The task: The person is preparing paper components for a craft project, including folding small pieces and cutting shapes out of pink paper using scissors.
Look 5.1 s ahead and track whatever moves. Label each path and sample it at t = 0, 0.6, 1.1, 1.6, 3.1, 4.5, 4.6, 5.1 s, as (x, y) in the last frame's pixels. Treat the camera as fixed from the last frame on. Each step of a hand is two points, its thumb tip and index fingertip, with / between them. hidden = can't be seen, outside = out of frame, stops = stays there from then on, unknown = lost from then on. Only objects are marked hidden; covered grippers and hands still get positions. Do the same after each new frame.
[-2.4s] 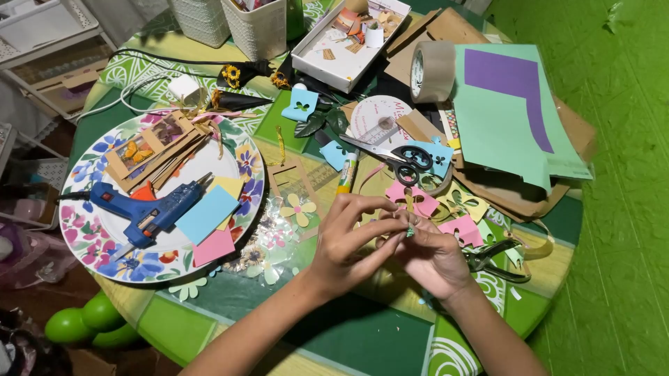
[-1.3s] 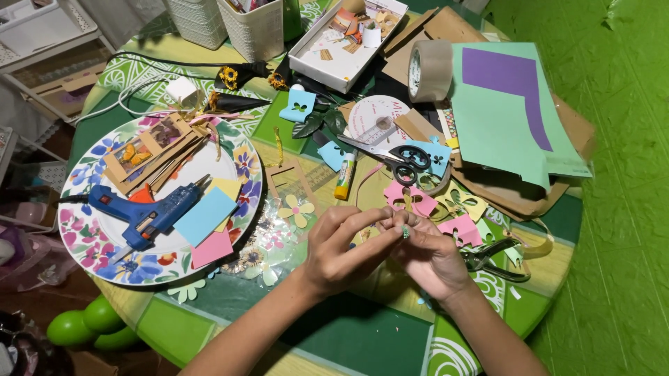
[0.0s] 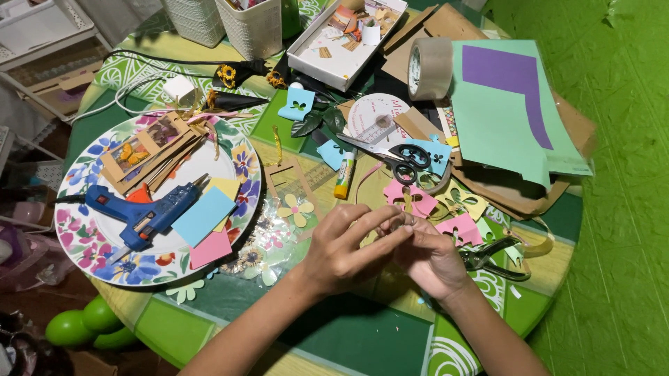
tiny green flower: hidden hidden (397, 235) hidden (386, 209) (383, 211) stops
left hand: (391, 234)/(405, 229) (398, 237)/(399, 231) (317, 185)/(318, 160) (314, 183)/(324, 166) (375, 206)/(381, 200) (379, 207)/(376, 202) (380, 208)/(377, 201) (379, 213)/(378, 201)
right hand: (411, 228)/(396, 226) (404, 226)/(396, 223) (403, 233)/(401, 231) (387, 225)/(388, 225) (390, 205)/(383, 210) (383, 209)/(377, 214) stops

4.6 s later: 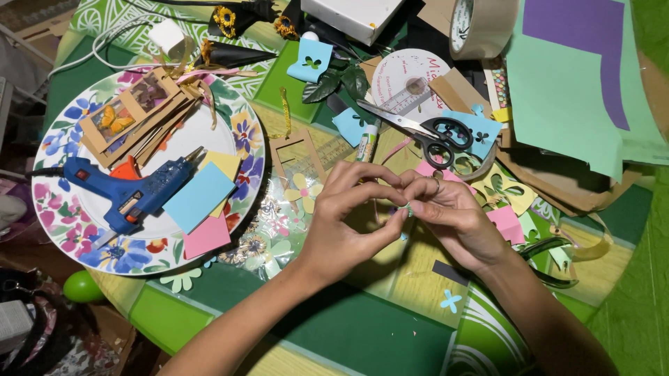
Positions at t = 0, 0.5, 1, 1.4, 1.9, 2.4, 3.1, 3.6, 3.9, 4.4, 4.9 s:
left hand: (407, 210)/(405, 202) (405, 215)/(406, 202) (400, 203)/(402, 192) (399, 203)/(406, 208) (403, 209)/(408, 215) (404, 209)/(412, 208) (407, 208)/(413, 215) (406, 209)/(417, 215) (405, 202)/(417, 205) (407, 204)/(422, 211) (397, 207)/(417, 218)
right hand: (410, 206)/(401, 210) (409, 205)/(401, 207) (412, 206)/(405, 208) (419, 200)/(411, 202) (418, 201)/(411, 203) (417, 200)/(410, 203) (418, 201)/(407, 206) (419, 202)/(411, 206) (421, 204)/(411, 204) (424, 204)/(412, 206) (425, 205)/(418, 209)

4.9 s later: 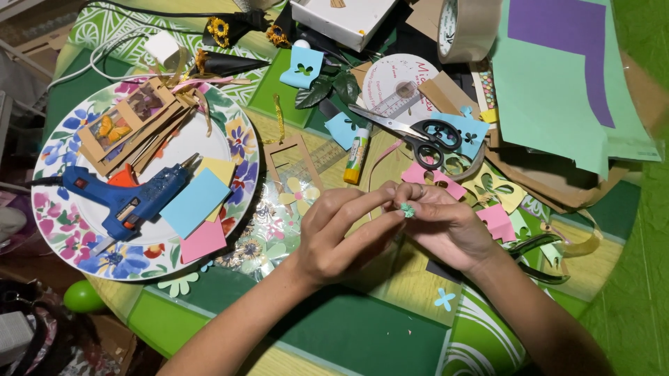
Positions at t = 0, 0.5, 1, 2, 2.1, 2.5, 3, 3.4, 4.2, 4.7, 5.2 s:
tiny green flower: (408, 210) (407, 210) (411, 208) (396, 207) (390, 206) (384, 200) (378, 193) stops
tiny purple flower: hidden hidden hidden (387, 209) (387, 209) (389, 200) (379, 209) (379, 209) (379, 209) (384, 195) (392, 198)
left hand: (384, 205)/(403, 215) (380, 197)/(400, 214) (393, 235)/(406, 214) (302, 160)/(319, 146) (301, 160)/(318, 146) (319, 167)/(336, 155) (323, 168)/(339, 157) (321, 166)/(338, 157) (324, 169)/(340, 160) (366, 183)/(365, 181) (390, 202)/(393, 194)
right hand: (414, 204)/(408, 208) (414, 203)/(404, 206) (417, 205)/(410, 209) (401, 206)/(400, 206) (396, 205)/(396, 204) (389, 189)/(390, 189) (385, 189)/(382, 191) (387, 188)/(385, 188) (386, 211)/(384, 208) (393, 199)/(393, 195) (398, 199)/(395, 193)

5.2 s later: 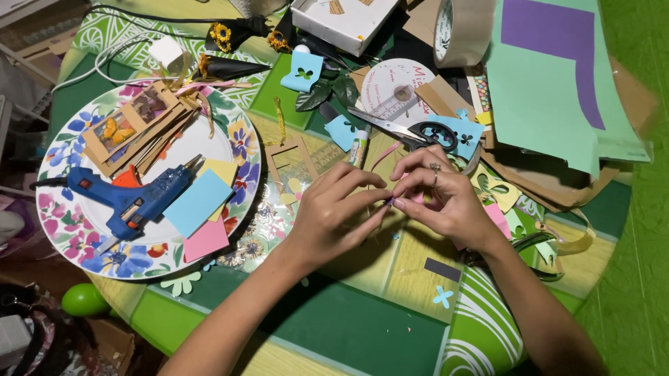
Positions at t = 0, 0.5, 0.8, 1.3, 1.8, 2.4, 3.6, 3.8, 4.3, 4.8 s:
tiny purple flower: (390, 201) (394, 201) (394, 215) (388, 213) (380, 210) (383, 204) stops
tiny dark blue flower: (361, 239) (361, 239) (361, 239) (361, 239) (361, 239) (361, 239) (361, 239) (361, 239) (359, 239) (368, 225)
left hand: (387, 204)/(391, 197) (391, 204)/(392, 190) (350, 169)/(352, 158) (359, 179)/(363, 178) (355, 176)/(361, 178) (345, 168)/(350, 169) (330, 158)/(338, 160) stops
right hand: (396, 202)/(392, 196) (394, 200)/(387, 201) (398, 214)/(406, 216) (393, 212)/(402, 210) (383, 209)/(394, 211) (391, 205)/(391, 207) (387, 223)/(387, 221) (386, 222)/(384, 220) (366, 246)/(373, 239) (376, 226)/(375, 221)

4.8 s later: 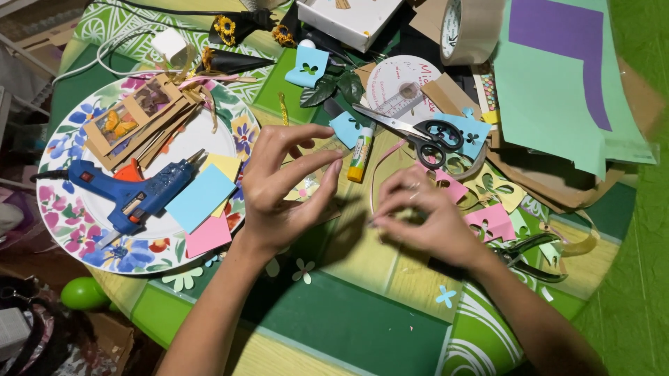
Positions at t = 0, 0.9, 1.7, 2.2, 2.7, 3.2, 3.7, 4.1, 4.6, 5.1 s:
tiny dark blue flower: (372, 223) (444, 180) (403, 199) (413, 209) (402, 198) (408, 204) (410, 207) (414, 213) (418, 218) (410, 220)
left hand: (337, 156)/(345, 157) (364, 231)/(364, 232) (403, 206)/(399, 196) (405, 208)/(410, 200) (395, 200)/(397, 197) (400, 204)/(406, 201) (400, 206)/(404, 206) (403, 212)/(407, 212) (409, 223)/(411, 207) (408, 220)/(408, 214)
right hand: (380, 225)/(379, 220) (451, 179)/(444, 178) (411, 198)/(405, 198) (417, 199)/(407, 204) (415, 200)/(404, 200) (413, 203)/(405, 203) (412, 204)/(404, 207) (412, 209)/(406, 215) (418, 219)/(416, 217) (414, 214)/(411, 216)

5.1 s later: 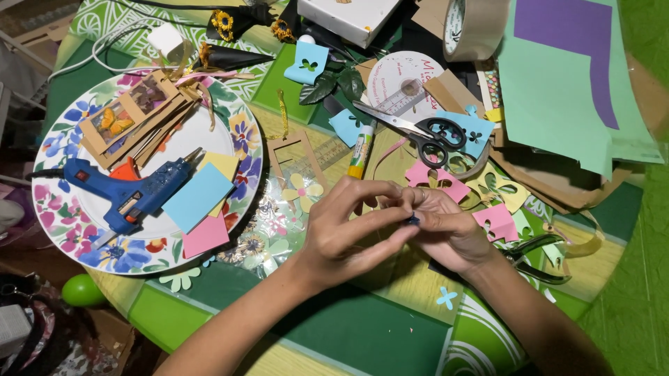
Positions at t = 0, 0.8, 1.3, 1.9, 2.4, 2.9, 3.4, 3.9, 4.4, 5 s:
tiny dark blue flower: (413, 220) (411, 221) (419, 218) (407, 187) (387, 179) (392, 178) (391, 180) (391, 175) (384, 184) (388, 185)
left hand: (411, 221)/(411, 215) (412, 221)/(408, 213) (407, 216)/(413, 217) (374, 235)/(383, 232) (345, 211)/(342, 210) (351, 195)/(349, 190) (351, 197)/(351, 193) (352, 198)/(352, 195) (353, 197)/(350, 194) (331, 172)/(341, 178)
right hand: (416, 214)/(413, 215) (414, 215)/(409, 213) (418, 213)/(413, 214) (409, 188)/(409, 186) (390, 177)/(393, 179) (396, 176)/(399, 179) (399, 178)/(397, 179) (402, 175)/(396, 176) (391, 187)/(391, 183) (533, 111)/(538, 109)

